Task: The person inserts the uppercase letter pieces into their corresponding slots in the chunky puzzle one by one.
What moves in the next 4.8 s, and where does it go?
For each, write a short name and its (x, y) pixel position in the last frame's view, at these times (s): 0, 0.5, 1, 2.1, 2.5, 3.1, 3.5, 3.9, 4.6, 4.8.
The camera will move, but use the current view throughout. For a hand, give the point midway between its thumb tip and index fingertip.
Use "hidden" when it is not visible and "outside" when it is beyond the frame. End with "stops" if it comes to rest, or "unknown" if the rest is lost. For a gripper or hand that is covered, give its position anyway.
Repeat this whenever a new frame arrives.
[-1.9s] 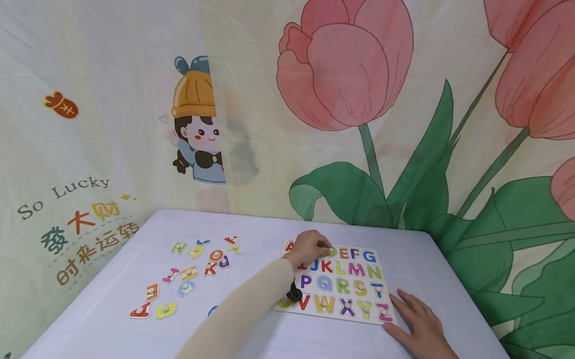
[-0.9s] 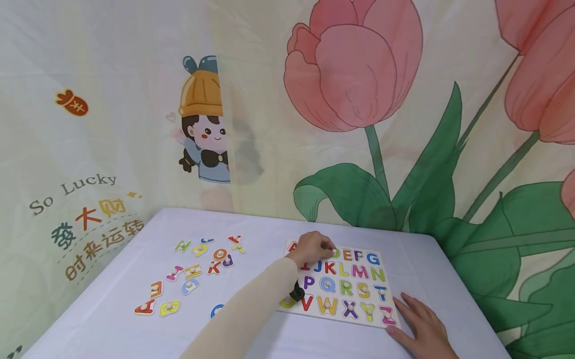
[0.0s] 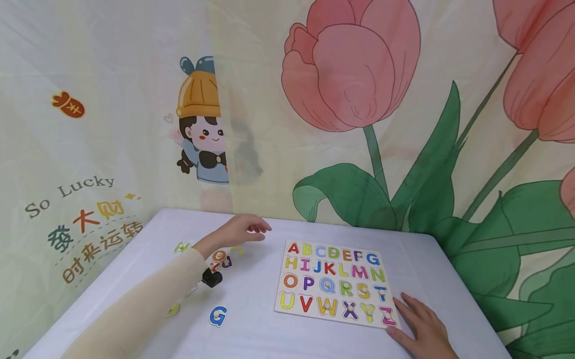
yellow letter L piece: (237, 249) (237, 249) (240, 249) (242, 256) (242, 257) (260, 259) (288, 262) (324, 269) (342, 271) (343, 271)
left hand: (266, 236) (237, 247) (237, 250) (242, 254) (243, 254) (259, 256) (289, 259) (323, 265) (340, 269) (341, 270)

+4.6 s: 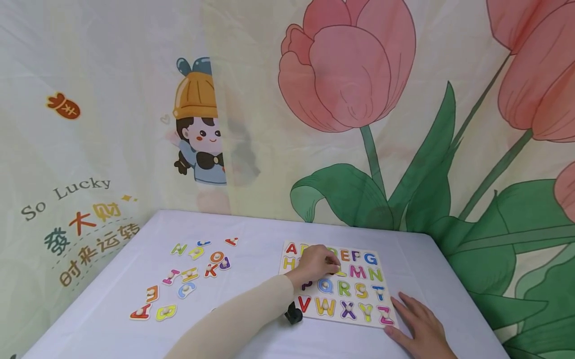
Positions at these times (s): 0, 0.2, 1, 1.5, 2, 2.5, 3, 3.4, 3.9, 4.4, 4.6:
purple letter P piece: (224, 263) (224, 263) (224, 263) (224, 263) (224, 263) (225, 264) (227, 265) (235, 264) stops
left hand: (338, 269) (339, 270) (338, 270) (319, 263) (262, 260) (226, 264) (226, 263) (234, 264) stops

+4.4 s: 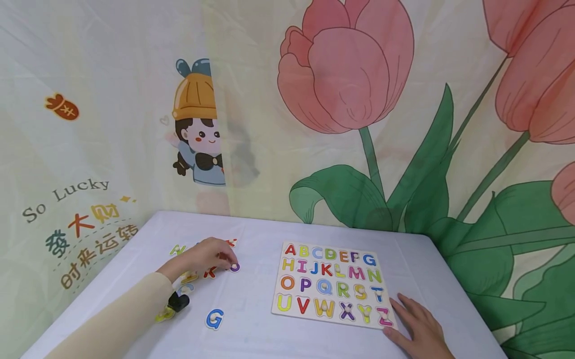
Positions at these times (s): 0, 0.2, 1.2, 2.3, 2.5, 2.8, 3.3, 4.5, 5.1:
purple letter P piece: (234, 266) (234, 267) (279, 277) (305, 283) stops
red letter K piece: (209, 273) (209, 273) (209, 273) (209, 273) (209, 273) (209, 273) hidden (211, 271) (230, 264)
left hand: (231, 267) (232, 267) (278, 277) (305, 285) (306, 285) (304, 279) (258, 266) (206, 272) (227, 264)

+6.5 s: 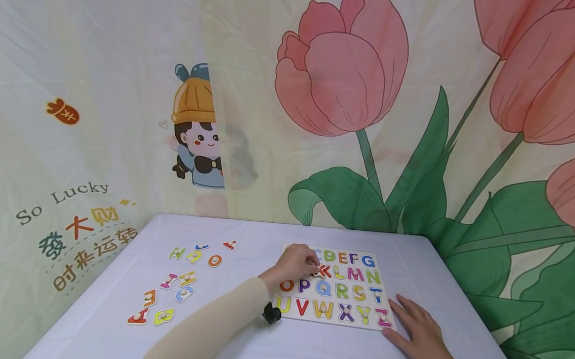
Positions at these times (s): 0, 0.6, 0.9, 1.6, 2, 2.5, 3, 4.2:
left hand: (318, 271) (322, 271) (322, 271) (315, 265) (284, 257) (231, 256) (211, 260) (220, 265)

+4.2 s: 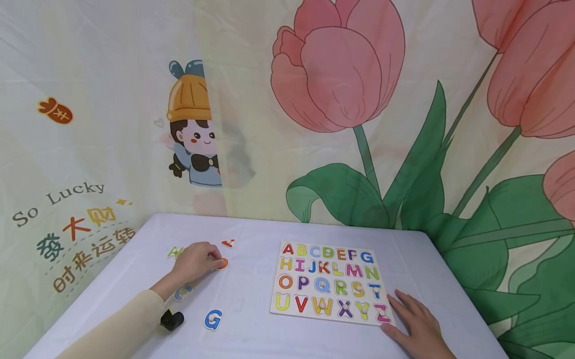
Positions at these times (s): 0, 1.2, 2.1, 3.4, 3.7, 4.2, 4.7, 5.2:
orange letter O piece: (221, 263) (221, 263) (251, 267) (285, 282) stops
left hand: (219, 264) (220, 263) (249, 268) (284, 284) (284, 284) (266, 267) (228, 243) (227, 243)

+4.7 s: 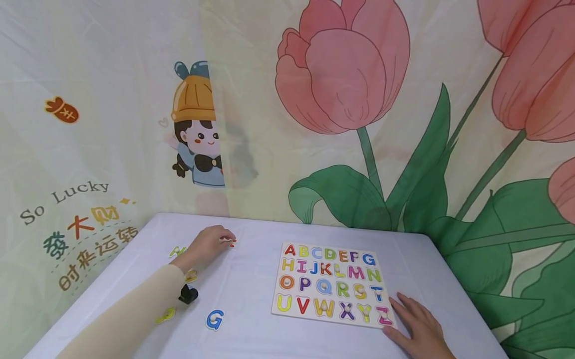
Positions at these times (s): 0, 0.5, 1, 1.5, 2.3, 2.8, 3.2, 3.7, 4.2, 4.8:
red letter V piece: (230, 242) (232, 243) (231, 246) (231, 247) (234, 249) (264, 266) (281, 280) (296, 294) (302, 304) (303, 305)
left hand: (230, 243) (230, 244) (229, 245) (229, 246) (233, 247) (262, 265) (278, 278) (295, 294) (301, 302) (303, 305)

